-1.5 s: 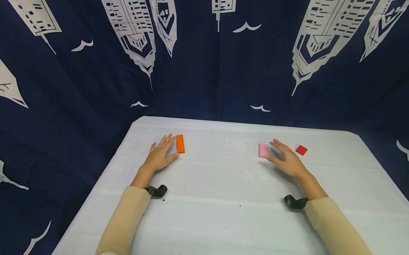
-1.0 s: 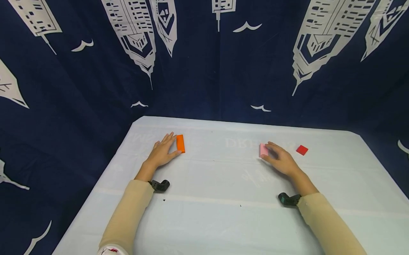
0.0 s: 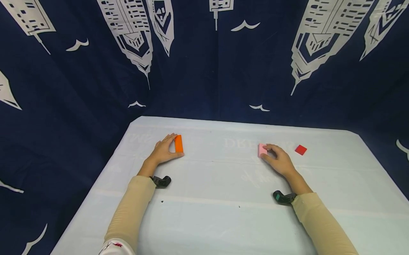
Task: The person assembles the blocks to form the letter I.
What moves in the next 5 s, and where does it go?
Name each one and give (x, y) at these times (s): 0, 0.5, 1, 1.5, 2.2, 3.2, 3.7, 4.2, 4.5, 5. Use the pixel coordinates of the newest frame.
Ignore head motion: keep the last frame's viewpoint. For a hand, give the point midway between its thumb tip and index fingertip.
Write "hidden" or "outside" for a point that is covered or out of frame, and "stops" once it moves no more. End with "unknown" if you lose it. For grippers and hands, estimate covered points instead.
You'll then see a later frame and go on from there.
orange rectangular block: (179, 144) (179, 144) (179, 144) (179, 145) (180, 144) (184, 145) (188, 146) (191, 146) (193, 147) (196, 148)
left hand: (185, 144) (185, 144) (185, 144) (185, 144) (185, 145) (190, 146) (194, 147) (197, 147) (200, 148) (203, 148)

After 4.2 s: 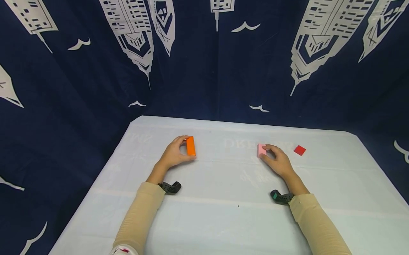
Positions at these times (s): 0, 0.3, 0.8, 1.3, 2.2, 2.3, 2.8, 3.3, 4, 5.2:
orange rectangular block: (191, 146) (193, 147) (196, 147) (201, 147) (206, 148) (206, 148) (209, 149) (212, 151) (218, 154) (225, 159)
left hand: (197, 147) (199, 148) (203, 148) (208, 148) (212, 150) (212, 150) (215, 150) (218, 152) (225, 155) (231, 160)

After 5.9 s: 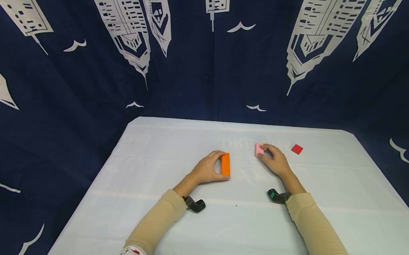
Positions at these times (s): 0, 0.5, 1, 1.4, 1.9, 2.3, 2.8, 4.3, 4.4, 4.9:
pink rectangular block: (259, 149) (259, 149) (259, 149) (260, 150) (260, 150) (260, 151) (261, 152) (257, 151) (256, 151) (251, 154)

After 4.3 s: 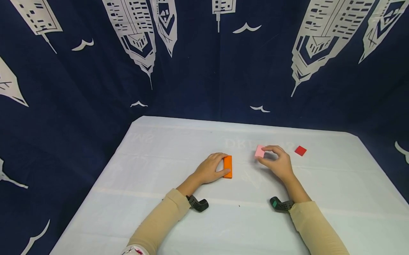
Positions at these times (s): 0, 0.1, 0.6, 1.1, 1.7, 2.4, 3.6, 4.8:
pink rectangular block: (260, 152) (259, 151) (255, 155) (250, 159) (244, 165) (239, 171) (230, 183) (228, 188)
right hand: (265, 154) (264, 154) (259, 158) (254, 162) (248, 169) (242, 175) (234, 188) (231, 192)

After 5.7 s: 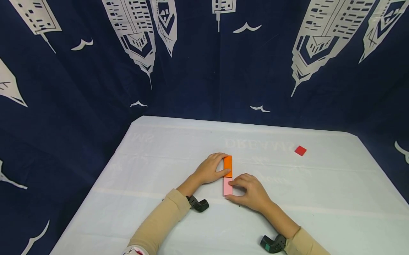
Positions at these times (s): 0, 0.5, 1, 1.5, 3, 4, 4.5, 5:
right hand: (231, 191) (231, 191) (232, 190) (231, 190) (232, 190) (235, 186) (244, 171) (254, 162)

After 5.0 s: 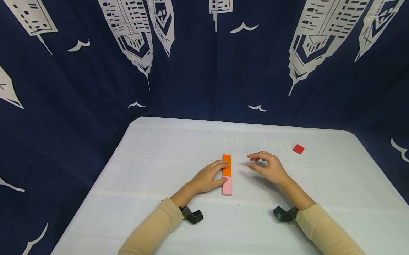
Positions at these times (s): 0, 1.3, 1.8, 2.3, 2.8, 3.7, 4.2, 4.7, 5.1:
small red square block: (298, 149) (298, 149) (298, 149) (298, 149) (298, 149) (299, 149) (299, 149) (296, 147) (291, 145)
right hand: (253, 161) (282, 147) (291, 144) (298, 142) (304, 144) (305, 149) (305, 149) (301, 148) (296, 145)

